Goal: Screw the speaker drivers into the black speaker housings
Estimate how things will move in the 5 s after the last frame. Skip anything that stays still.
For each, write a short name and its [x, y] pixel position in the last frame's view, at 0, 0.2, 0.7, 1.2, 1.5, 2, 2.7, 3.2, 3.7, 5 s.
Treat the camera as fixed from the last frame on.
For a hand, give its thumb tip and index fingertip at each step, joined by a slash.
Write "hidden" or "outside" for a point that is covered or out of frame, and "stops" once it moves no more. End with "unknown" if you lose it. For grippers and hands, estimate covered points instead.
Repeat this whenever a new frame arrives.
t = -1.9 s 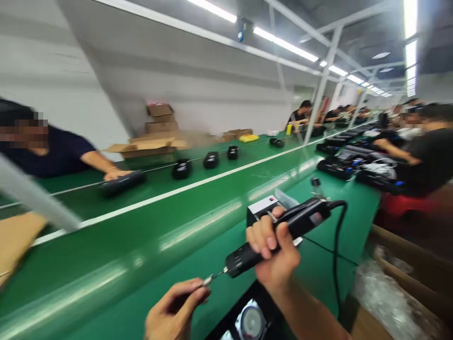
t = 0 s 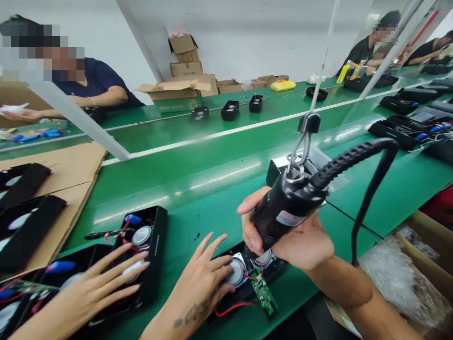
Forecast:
black electric screwdriver: [281, 210] [259, 214] [247, 217] [282, 192] [312, 184] [340, 179] [337, 198] [335, 197] [280, 199] [245, 215]
left hand: [231, 281]/[235, 275] [232, 283]/[237, 275] [231, 283]/[236, 274] [239, 258]/[243, 255] [244, 259]/[241, 267] [238, 245]/[235, 246] [233, 244]/[226, 244] [233, 262]/[224, 230] [228, 292]/[234, 275] [233, 284]/[235, 276]
right hand: [327, 204]/[244, 212] [294, 212]/[224, 227] [268, 213]/[221, 230] [315, 180]/[247, 204] [346, 173]/[268, 199] [378, 163]/[300, 184] [423, 194]/[329, 189] [431, 191]/[325, 188] [318, 189]/[246, 209] [256, 213]/[221, 225]

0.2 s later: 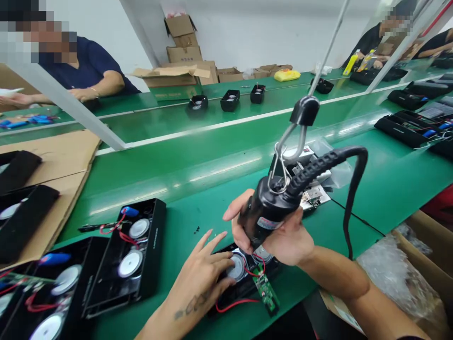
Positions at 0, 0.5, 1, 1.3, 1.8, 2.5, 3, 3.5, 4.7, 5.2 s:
black electric screwdriver: [268, 212] [252, 214] [294, 188] [333, 180] [366, 174] [356, 195] [354, 195] [292, 195] [249, 211] [298, 190]
left hand: [232, 277]/[236, 269] [231, 277]/[236, 268] [239, 252]/[243, 250] [244, 254]/[240, 261] [238, 240]/[235, 241] [234, 241]/[226, 240] [234, 258]/[224, 225] [227, 286]/[233, 269] [233, 278]/[235, 270] [240, 256]/[244, 250]
right hand: [311, 211]/[227, 225] [277, 211]/[223, 227] [335, 174]/[253, 200] [378, 167]/[278, 196] [412, 156]/[316, 179] outside/[350, 186] outside/[346, 184] [339, 185]/[251, 206] [262, 210]/[222, 222] [345, 182]/[256, 206]

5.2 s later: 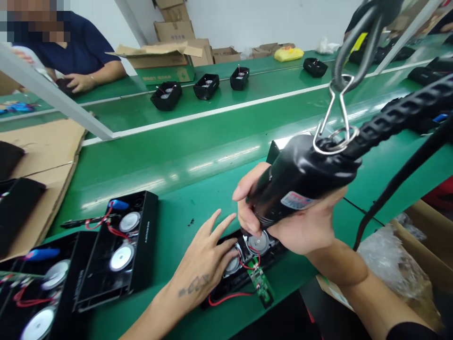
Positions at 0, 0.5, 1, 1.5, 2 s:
black electric screwdriver: [294, 184] [395, 176] [374, 199] [354, 198] [250, 211]
left hand: [235, 248]/[239, 242] [223, 237]/[221, 237] [223, 243]/[214, 239] [230, 259]/[223, 224] [230, 266]/[232, 250]

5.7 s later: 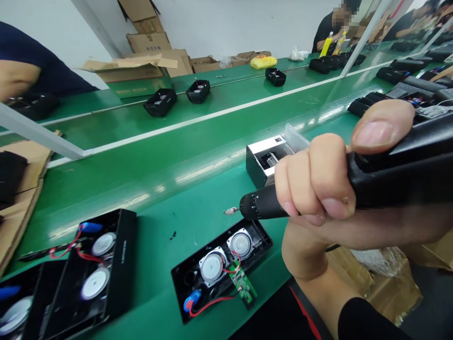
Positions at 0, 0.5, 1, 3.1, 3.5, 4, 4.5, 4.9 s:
black electric screwdriver: hidden hidden [287, 203] hidden [146, 275] [156, 267] [158, 260] hidden

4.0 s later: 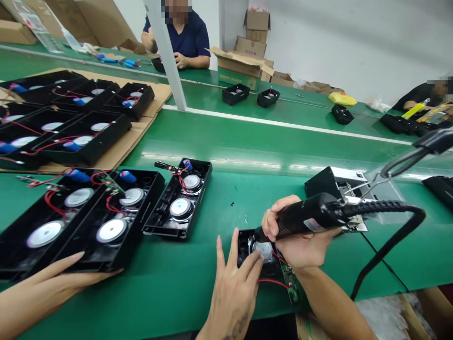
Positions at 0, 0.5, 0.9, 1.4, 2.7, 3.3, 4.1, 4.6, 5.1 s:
black electric screwdriver: [303, 217] [332, 213] outside outside outside outside [425, 215] [329, 225] [305, 217]
left hand: [254, 268]/[265, 258] [255, 270]/[260, 257] [244, 232]/[247, 239] [242, 237]/[243, 242] [264, 202]/[258, 205] [270, 210]/[261, 208] [259, 272]/[262, 252] [260, 274]/[264, 257] [262, 274]/[266, 258]
right hand: [351, 225]/[278, 214] [404, 224]/[301, 209] unknown

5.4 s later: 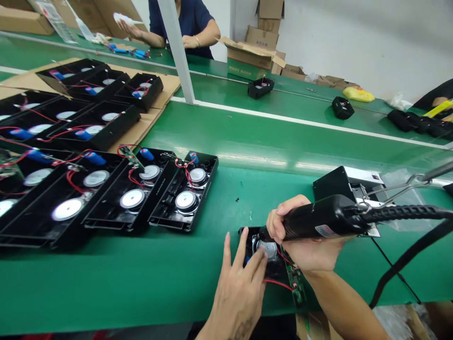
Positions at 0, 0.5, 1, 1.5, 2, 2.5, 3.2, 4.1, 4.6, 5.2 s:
black electric screwdriver: [313, 220] [291, 216] [286, 220] [282, 223] outside outside outside outside outside [429, 296]
small black screw: [237, 199] [237, 199] [237, 199] [237, 199] [237, 199] [232, 194] [283, 190] [317, 188] hidden hidden
left hand: [265, 271]/[271, 255] [265, 268]/[269, 256] [265, 269]/[269, 254] [260, 266]/[266, 253] [233, 208]/[234, 204] [233, 194]/[231, 199] [284, 187]/[278, 189] [294, 194]/[289, 179] [285, 255]/[291, 261] [275, 244]/[290, 260]
right hand: [367, 232]/[284, 217] [312, 210]/[265, 221] unknown

